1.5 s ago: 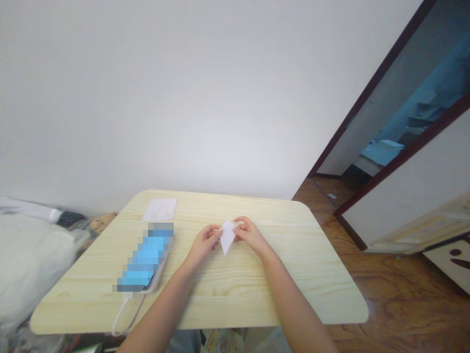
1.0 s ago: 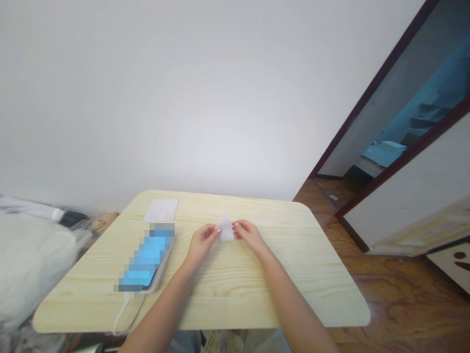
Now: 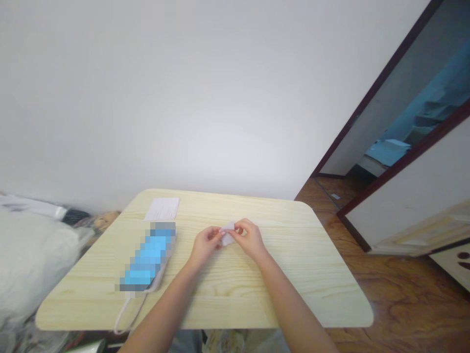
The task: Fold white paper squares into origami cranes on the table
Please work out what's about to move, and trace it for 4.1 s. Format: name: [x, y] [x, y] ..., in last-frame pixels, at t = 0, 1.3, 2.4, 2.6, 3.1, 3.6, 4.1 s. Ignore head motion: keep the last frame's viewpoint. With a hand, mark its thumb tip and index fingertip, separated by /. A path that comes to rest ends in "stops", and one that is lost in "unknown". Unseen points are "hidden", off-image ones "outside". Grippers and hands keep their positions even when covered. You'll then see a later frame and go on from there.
right hand: [230, 231]/[232, 232] [230, 233]/[230, 235] [231, 234]/[229, 228] [231, 232]/[231, 228] [238, 228]/[240, 215] [236, 234]/[232, 224] [236, 233]/[234, 226]

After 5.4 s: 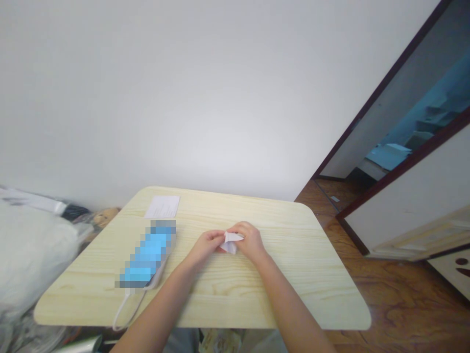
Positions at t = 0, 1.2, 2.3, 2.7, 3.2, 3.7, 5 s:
folded white origami paper: [231, 242] [231, 240] [228, 227] [229, 229] [230, 233] [227, 230] [226, 233]
left hand: [229, 237]/[232, 238] [228, 238]/[232, 233] [224, 230]/[224, 226] [228, 235]/[231, 231] [228, 233]/[229, 240] [228, 233]/[228, 232] [226, 231]/[226, 229]
right hand: [234, 237]/[227, 233] [237, 239]/[224, 234] [234, 228]/[238, 228] [235, 228]/[236, 228] [233, 229]/[236, 229] [233, 230]/[231, 227] [232, 232]/[227, 230]

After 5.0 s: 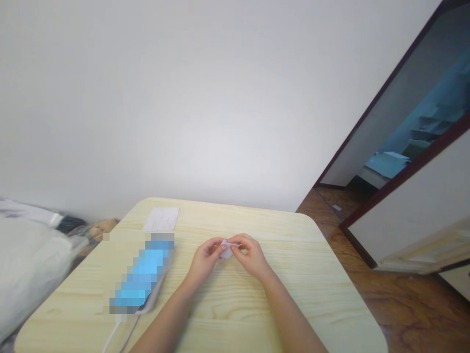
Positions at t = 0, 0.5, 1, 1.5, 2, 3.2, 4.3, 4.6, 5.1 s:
folded white origami paper: [227, 248] [227, 249] [226, 251] [228, 251] [230, 251] [226, 249] [228, 256] [229, 256] [236, 255]
left hand: [227, 246]/[227, 243] [226, 246]/[226, 238] [224, 244]/[222, 243] [224, 245]/[224, 243] [226, 245]/[224, 245] [225, 244]/[223, 245] [228, 248]/[227, 249] [229, 248]/[226, 252] [228, 250]/[231, 248]
right hand: [233, 247]/[228, 244] [232, 246]/[232, 243] [232, 244]/[233, 242] [233, 244]/[234, 244] [234, 242]/[235, 243] [230, 250]/[230, 247] [234, 248]/[232, 249] [233, 246]/[232, 250] [240, 247]/[237, 250]

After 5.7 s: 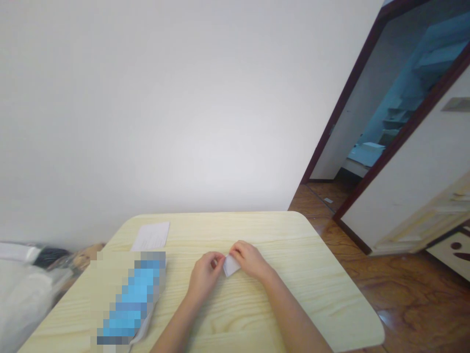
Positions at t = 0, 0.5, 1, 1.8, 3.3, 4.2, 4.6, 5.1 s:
folded white origami paper: [231, 265] [218, 246] [219, 250] [218, 253] [238, 262] [235, 268] stops
left hand: [223, 259]/[225, 260] [211, 249]/[211, 249] [219, 254]/[217, 254] [221, 255]/[218, 255] [243, 287]/[239, 265] [237, 288]/[234, 266] stops
right hand: [232, 252]/[232, 257] [220, 256]/[220, 256] [227, 250]/[226, 252] [226, 253]/[225, 260] [245, 262]/[241, 254] [242, 266]/[237, 266] stops

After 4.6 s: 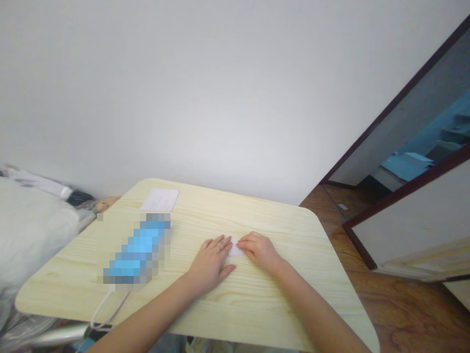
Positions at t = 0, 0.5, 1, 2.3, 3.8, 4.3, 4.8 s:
left hand: [233, 265]/[235, 245] [233, 265]/[235, 243] [234, 264]/[237, 245] [232, 250]/[238, 248] [237, 254]/[241, 251] [240, 256]/[241, 252] [240, 270]/[244, 255]
right hand: [243, 249]/[235, 248] [243, 249]/[235, 248] [248, 250]/[241, 248] [246, 253]/[242, 252] [245, 247]/[245, 248] [245, 247]/[247, 245] [247, 246]/[249, 242]

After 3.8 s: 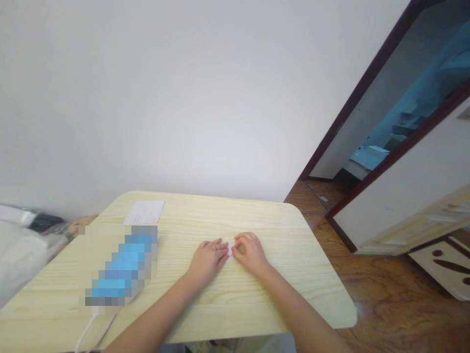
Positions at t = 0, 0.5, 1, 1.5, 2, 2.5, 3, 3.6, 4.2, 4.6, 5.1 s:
left hand: [228, 255]/[232, 252] [231, 256]/[232, 253] [231, 270]/[234, 255] [228, 272]/[234, 260] [229, 260]/[233, 259] [227, 256]/[233, 252] [223, 257]/[226, 244] [224, 253]/[227, 249] [226, 252]/[227, 249] [224, 250]/[226, 251] [223, 248]/[224, 246]
right hand: [235, 248]/[235, 248] [235, 248]/[237, 245] [237, 246]/[239, 242] [240, 243]/[240, 240] [242, 261]/[230, 248] [237, 263]/[231, 245] [239, 255]/[231, 247] [231, 251]/[234, 252] stops

